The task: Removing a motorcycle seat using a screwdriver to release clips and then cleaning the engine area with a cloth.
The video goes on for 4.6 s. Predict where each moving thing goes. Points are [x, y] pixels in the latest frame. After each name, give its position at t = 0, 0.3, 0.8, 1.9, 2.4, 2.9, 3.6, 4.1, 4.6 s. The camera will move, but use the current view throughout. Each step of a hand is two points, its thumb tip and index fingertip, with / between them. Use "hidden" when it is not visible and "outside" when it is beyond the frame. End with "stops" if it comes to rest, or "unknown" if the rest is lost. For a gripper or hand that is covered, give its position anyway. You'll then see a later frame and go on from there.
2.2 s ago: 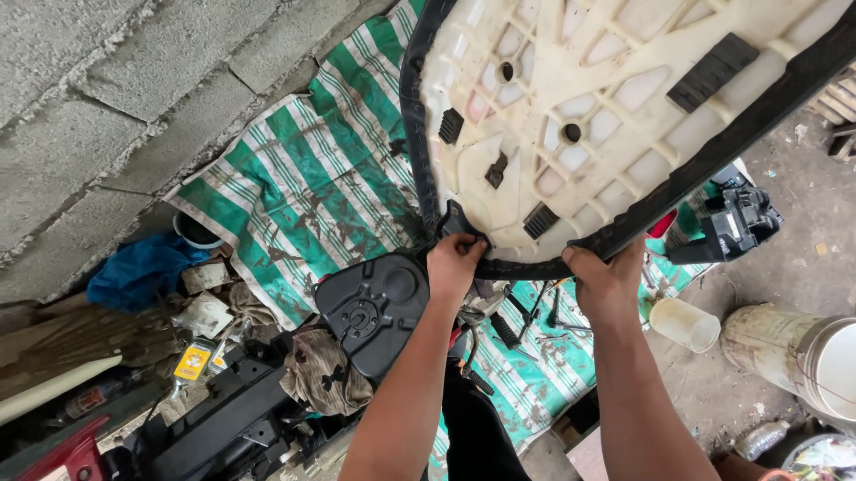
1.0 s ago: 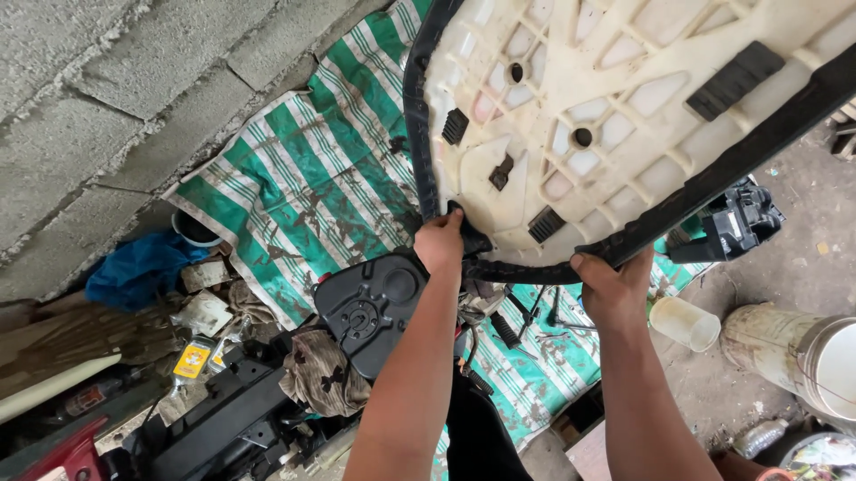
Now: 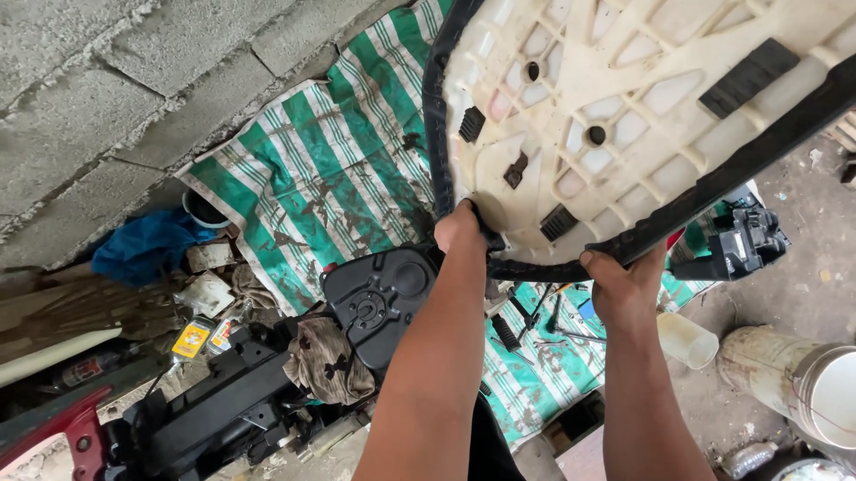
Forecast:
black motorcycle seat with cream plastic base: [622, 116] [621, 116] [620, 117] [624, 121] [628, 119] [627, 118] [627, 116] [652, 132] [587, 157]
black seat hinge bracket: [484, 230] [481, 230] [481, 233] [478, 232] [477, 230] [473, 232] [473, 231] [462, 247] [465, 247]
left hand: [472, 199]/[469, 220] [473, 201]/[461, 222] [461, 200]/[459, 214] [464, 205]/[457, 218] [462, 208]/[459, 221] [443, 237]/[441, 233] [447, 224]/[447, 226] [443, 231]/[437, 230] [409, 253]/[408, 243]
right hand: [584, 252]/[609, 216] [582, 251]/[604, 221] [575, 254]/[598, 219] [581, 258]/[603, 222] [585, 254]/[605, 221] [580, 251]/[602, 216] [602, 239]/[661, 180] [628, 247]/[685, 202] [607, 276]/[647, 245]

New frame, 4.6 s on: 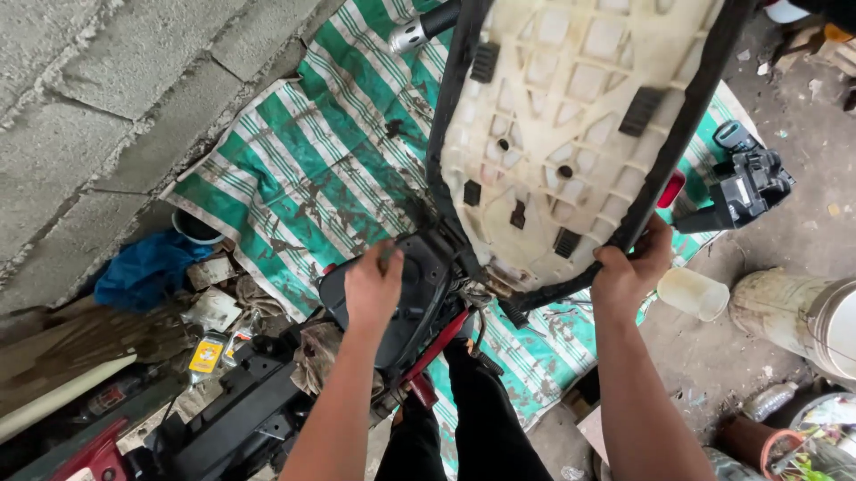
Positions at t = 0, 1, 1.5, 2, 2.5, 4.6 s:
black motorcycle seat with cream plastic base: [568, 134] [626, 465] outside outside outside outside
left hand: [398, 257]/[396, 246] [383, 445]/[370, 468] [447, 369]/[419, 351] [616, 363]/[580, 378] [603, 392]/[563, 399] [813, 153]/[782, 179]
right hand: [603, 256]/[641, 219] outside outside outside outside outside

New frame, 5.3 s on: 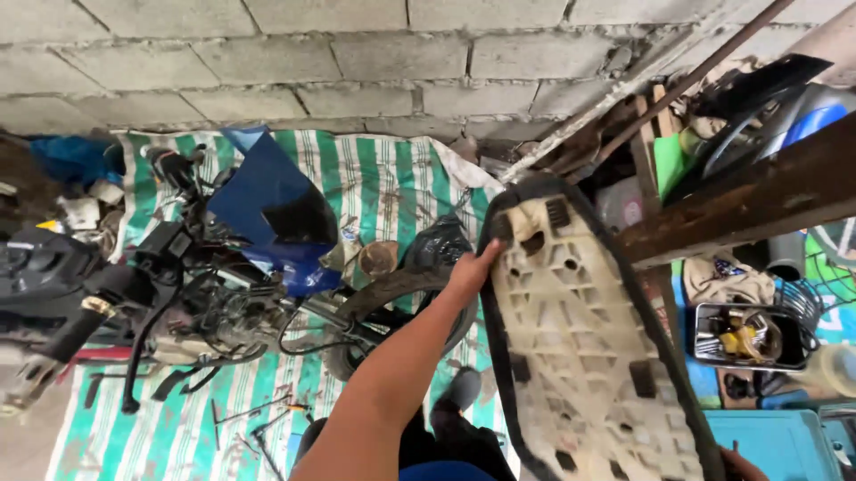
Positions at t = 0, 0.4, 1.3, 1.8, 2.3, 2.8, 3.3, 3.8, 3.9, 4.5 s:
black motorcycle seat with cream plastic base: [588, 341] [623, 172] [428, 101] [433, 37] [488, 205] [605, 458] outside outside outside outside
left hand: [502, 241]/[488, 266] [536, 105]/[512, 145] [374, 79]/[374, 106] [328, 1]/[341, 63] [335, 146]/[349, 141] [494, 307]/[466, 332] [685, 394]/[664, 414] outside outside outside
right hand: [714, 467]/[715, 427] [671, 318]/[691, 306] [602, 270]/[601, 271] [582, 250]/[585, 245] [643, 373]/[619, 350] outside outside outside outside outside

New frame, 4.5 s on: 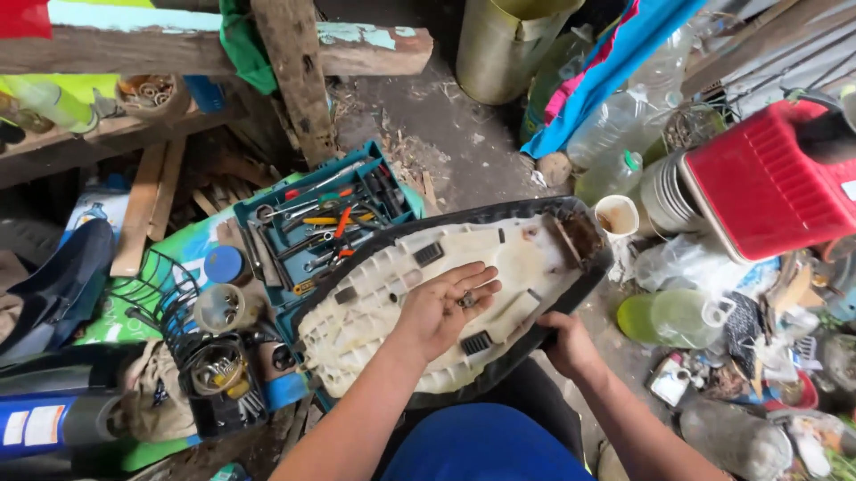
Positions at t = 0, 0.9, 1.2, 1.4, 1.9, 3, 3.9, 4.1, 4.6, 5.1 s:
black motorcycle seat with cream plastic base: [441, 301] [453, 277] [451, 281] [453, 285] [458, 280] stops
small rusty metal nut: [467, 301] hidden hidden hidden hidden hidden hidden hidden hidden [511, 255]
left hand: [460, 300]/[483, 267] [499, 231]/[508, 219] [517, 244]/[525, 230] [516, 249]/[520, 230] [538, 215]/[526, 207] [516, 251]/[516, 239] [527, 261]/[524, 237] [537, 264]/[532, 236] [548, 262]/[549, 237] [511, 259]/[511, 246]
right hand: [535, 320]/[531, 301] [541, 289]/[534, 277] [539, 300]/[531, 293] [538, 304]/[531, 298] stops

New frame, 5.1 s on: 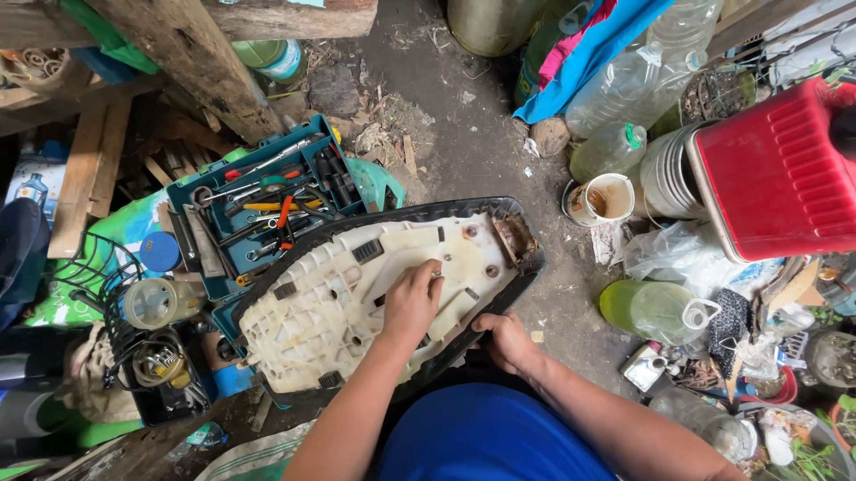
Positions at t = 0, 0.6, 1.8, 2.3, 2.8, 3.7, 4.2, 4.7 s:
small rusty metal nut: [436, 275] [488, 273] [492, 264] [495, 266] stops
left hand: [438, 278]/[437, 265] [492, 278]/[493, 266] [484, 267]/[498, 246] [490, 274]/[506, 251] [469, 266]/[473, 243] [475, 267]/[472, 241] [490, 280]/[476, 242] [454, 263]/[461, 252]

